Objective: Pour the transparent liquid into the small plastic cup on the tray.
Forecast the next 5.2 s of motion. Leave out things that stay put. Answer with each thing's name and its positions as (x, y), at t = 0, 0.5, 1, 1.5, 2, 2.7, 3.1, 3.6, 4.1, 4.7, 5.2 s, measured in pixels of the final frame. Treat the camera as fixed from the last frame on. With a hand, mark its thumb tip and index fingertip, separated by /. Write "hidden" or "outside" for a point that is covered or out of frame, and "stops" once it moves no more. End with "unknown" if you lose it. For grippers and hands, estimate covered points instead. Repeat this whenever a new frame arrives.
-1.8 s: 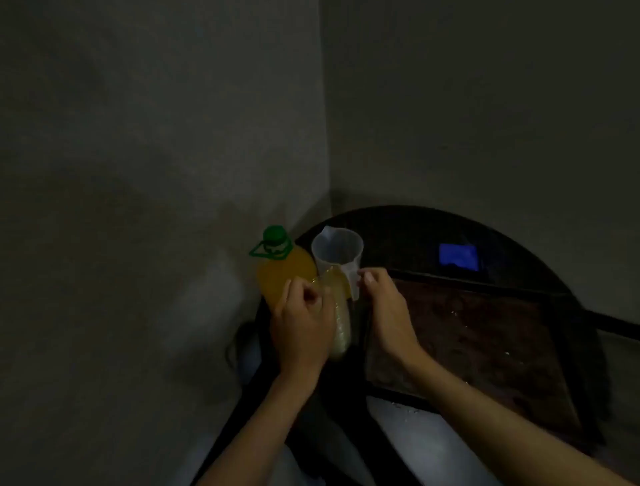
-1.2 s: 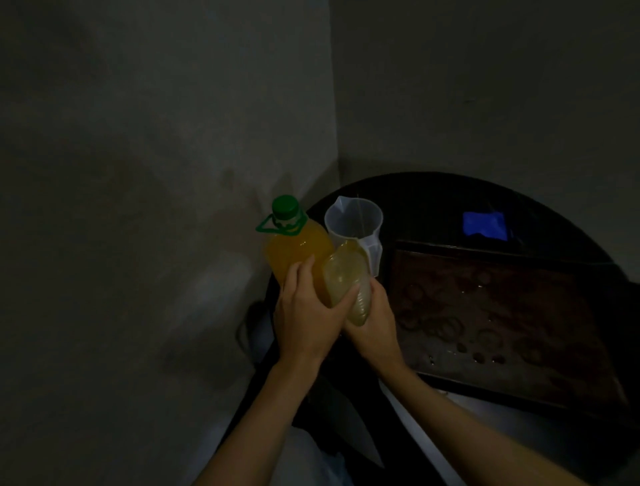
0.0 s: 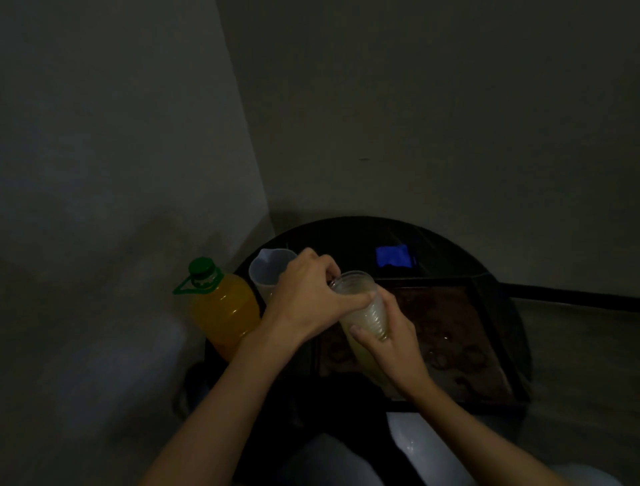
stack of clear plastic cups: (364, 321) (403, 327) (436, 324) (449, 289) (448, 291) (427, 301) (436, 300) (451, 301) (457, 301) (448, 299) (462, 288)
small clear plastic cup: hidden (386, 282) (343, 251) (336, 287) (336, 286) (346, 283) (354, 281) stops
small clear plastic cup: hidden hidden hidden hidden hidden hidden hidden (405, 225) (404, 236) (424, 242) (371, 274)
left hand: (373, 292)/(344, 276) (403, 283)/(375, 270) (352, 255)/(332, 232) (349, 294)/(335, 266) (343, 294)/(335, 262) (428, 277)/(426, 256) (430, 288)/(427, 259) (391, 225)/(386, 204) (392, 231)/(383, 216) (423, 248)/(419, 227) (376, 287)/(370, 259)
right hand: (351, 323)/(365, 279) (385, 328)/(400, 282) (428, 316)/(438, 283) (451, 288)/(458, 263) (452, 287)/(456, 264) (421, 291)/(421, 265) (425, 297)/(430, 264) (450, 284)/(449, 257) (448, 289)/(450, 260) (438, 297)/(443, 265) (463, 283)/(463, 255)

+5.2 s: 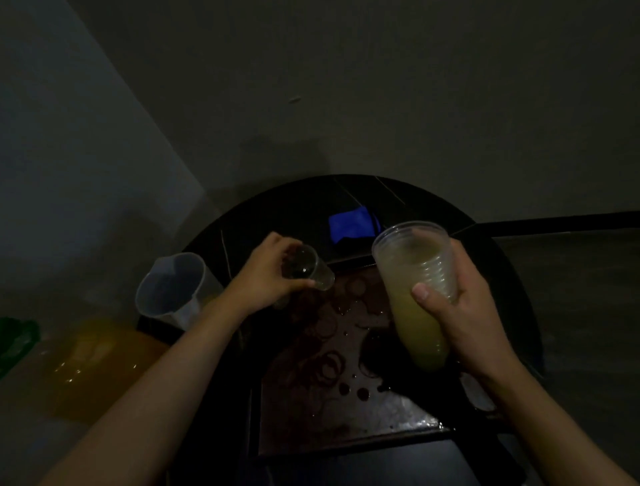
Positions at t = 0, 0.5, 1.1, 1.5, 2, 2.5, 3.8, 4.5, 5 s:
stack of clear plastic cups: (418, 294) (418, 289) (416, 291) (416, 291) (402, 299) (405, 316) (435, 309) (484, 278) (484, 278)
small clear plastic cup: hidden hidden hidden hidden hidden hidden (337, 186) (355, 274) (353, 271)
left hand: (314, 285)/(305, 245) (321, 290)/(310, 245) (315, 294)/(307, 250) (317, 297)/(308, 247) (309, 196)/(322, 187) (399, 285)/(394, 237) (325, 171)/(320, 145) (364, 292)/(360, 245) (364, 286)/(358, 241)
right hand: (416, 288)/(415, 232) (418, 283)/(416, 232) (415, 280)/(413, 234) (414, 282)/(412, 235) (397, 277)/(392, 238) (383, 301)/(391, 230) (420, 294)/(427, 230) (490, 243)/(499, 195) (491, 243)/(497, 196)

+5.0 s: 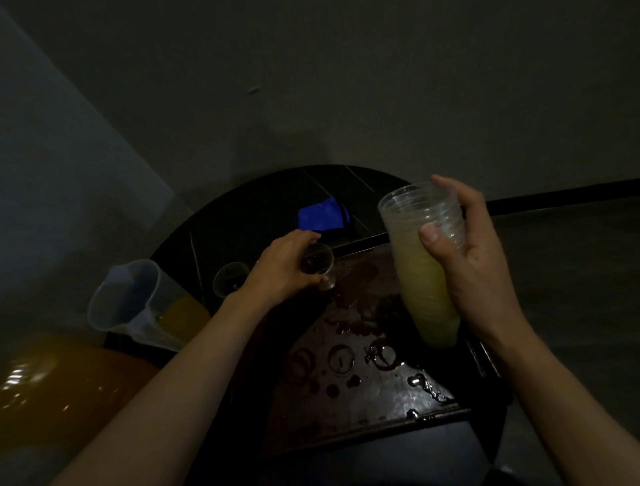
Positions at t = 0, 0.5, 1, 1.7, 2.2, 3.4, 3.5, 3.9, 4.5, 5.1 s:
stack of clear plastic cups: (426, 264) (423, 265) (416, 268) (416, 292) (430, 299) (498, 255) (499, 255) (496, 254) (494, 254) (478, 272)
small clear plastic cup: hidden hidden hidden hidden (372, 187) (355, 257) (355, 256) (359, 257) stops
left hand: (328, 279)/(320, 232) (326, 284)/(322, 234) (328, 272)/(318, 235) (400, 246)/(382, 221) (373, 173)/(357, 158) (363, 276)/(347, 235) (361, 277)/(348, 235) (366, 277)/(352, 233) (368, 278)/(350, 229) (475, 204)/(462, 178)
right hand: (428, 227)/(437, 176) (423, 227)/(434, 177) (414, 234)/(423, 182) (391, 257)/(392, 209) (410, 265)/(404, 217) (520, 197)/(515, 156) (520, 197)/(515, 156) (518, 198)/(512, 155) (512, 198)/(508, 158) (479, 222)/(470, 195)

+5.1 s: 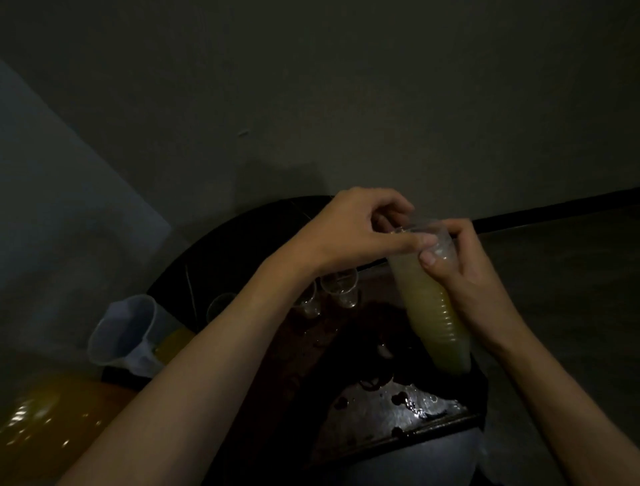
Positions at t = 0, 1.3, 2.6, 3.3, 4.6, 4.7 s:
stack of clear plastic cups: (432, 296) (468, 287) (476, 282) (457, 285) (280, 350) (276, 355)
small clear plastic cup: hidden (377, 230) (391, 271) (379, 270) stops
small clear plastic cup: hidden hidden hidden hidden (148, 352) (115, 355)
left hand: (425, 238)/(416, 215) (385, 238)/(376, 199) (394, 283)/(397, 247) (368, 198)/(366, 200) (256, 304)/(255, 273) (245, 294)/(245, 263)
right hand: (425, 254)/(423, 229) (479, 237)/(474, 207) (489, 228)/(485, 202) (462, 228)/(454, 216) (245, 330)/(253, 281) (248, 329)/(257, 284)

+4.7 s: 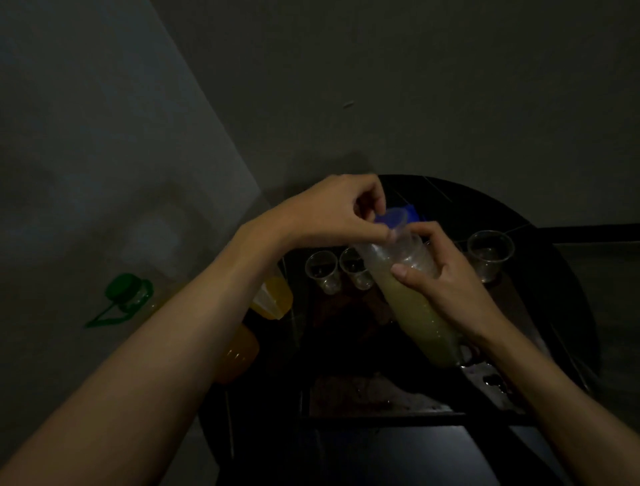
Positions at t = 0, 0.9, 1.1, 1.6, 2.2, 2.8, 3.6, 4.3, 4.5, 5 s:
stack of clear plastic cups: (415, 298) (448, 293) (450, 292) (453, 292) (445, 297) (445, 298) (444, 291) (462, 285) stops
small clear plastic cup: (386, 235) (323, 301) (326, 303) (329, 300) stops
small clear plastic cup: hidden hidden hidden hidden hidden hidden (418, 231) (340, 214) (342, 264) (361, 295)
left hand: (396, 237)/(385, 214) (337, 313)/(326, 274) (339, 316)/(327, 280) (338, 309)/(325, 275) (342, 267)/(329, 258) (426, 253)/(441, 229) (430, 245)/(433, 216) (327, 214)/(318, 177) (349, 278)/(338, 234) (374, 313)/(359, 270)
right hand: (397, 268)/(397, 233) (435, 250)/(438, 223) (438, 250)/(440, 222) (447, 248)/(444, 219) (435, 255)/(431, 228) (433, 255)/(431, 241) (432, 256)/(427, 224) (454, 250)/(452, 213) (457, 247)/(455, 209) (459, 245)/(458, 211)

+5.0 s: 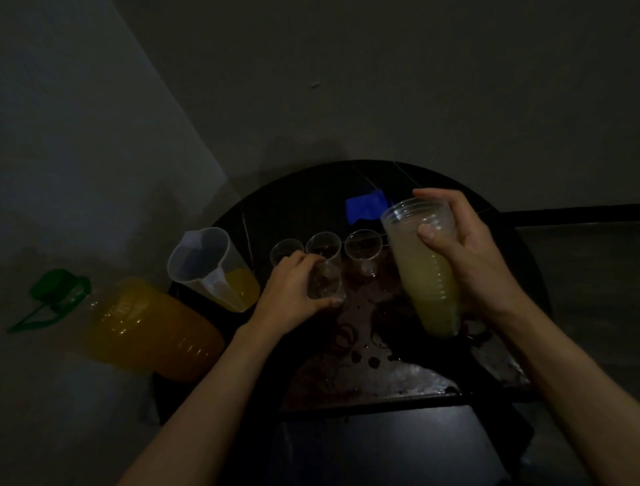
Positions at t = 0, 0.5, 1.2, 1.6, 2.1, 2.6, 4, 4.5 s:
stack of clear plastic cups: (426, 266) (427, 265) (429, 267) (444, 270) (464, 271) (476, 264) (477, 264) (483, 264)
small clear plastic cup: hidden hidden hidden hidden (406, 153) (373, 273) (374, 282) (384, 283)
left hand: (340, 300)/(325, 257) (344, 299)/(327, 260) (393, 203)/(394, 187) (438, 220)/(428, 195) (388, 129)/(377, 107) (382, 289)/(370, 242) (382, 297)/(368, 263) (465, 198)/(459, 193)
right hand: (419, 226)/(419, 190) (424, 225)/(421, 189) (426, 227)/(425, 200) (428, 234)/(432, 203) (455, 229)/(460, 198) (475, 215)/(479, 189) (476, 213)/(479, 188) (482, 213)/(480, 194)

